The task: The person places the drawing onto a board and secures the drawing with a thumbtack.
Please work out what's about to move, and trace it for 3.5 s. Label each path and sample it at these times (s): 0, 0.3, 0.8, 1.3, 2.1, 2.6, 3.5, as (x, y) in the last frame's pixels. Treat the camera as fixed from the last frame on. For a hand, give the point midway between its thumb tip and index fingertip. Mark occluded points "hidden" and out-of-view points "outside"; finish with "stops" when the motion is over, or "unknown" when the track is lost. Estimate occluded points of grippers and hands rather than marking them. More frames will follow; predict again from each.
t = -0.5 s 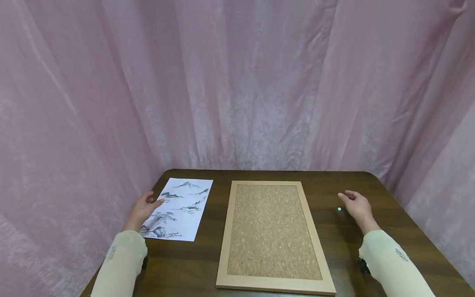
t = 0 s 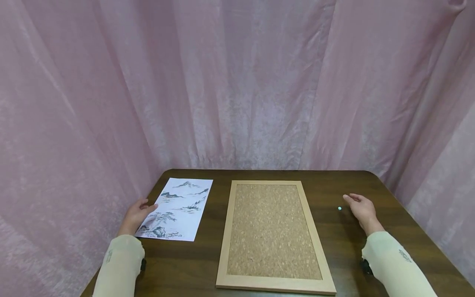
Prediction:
ink landscape drawing on white paper: (177, 207) (177, 207) (177, 207) (177, 207) (178, 206) (178, 206) (183, 187)
left hand: (150, 203) (147, 204) (148, 210) (149, 213) (150, 215) (149, 215) (157, 201)
right hand: (344, 194) (345, 195) (343, 201) (339, 205) stops

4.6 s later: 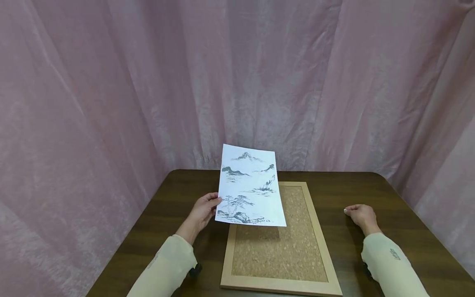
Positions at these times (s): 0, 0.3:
small teal thumbtack: (345, 210) (331, 194)
right hand: (343, 210) (329, 194)

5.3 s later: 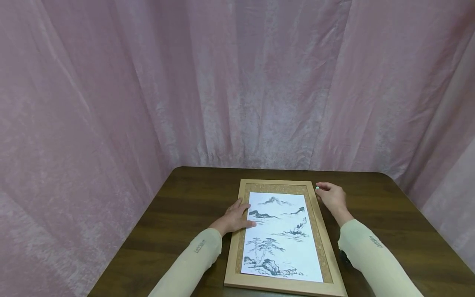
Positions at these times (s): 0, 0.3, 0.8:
small teal thumbtack: (317, 188) (309, 189) (298, 189)
right hand: (314, 187) (307, 187) (295, 188)

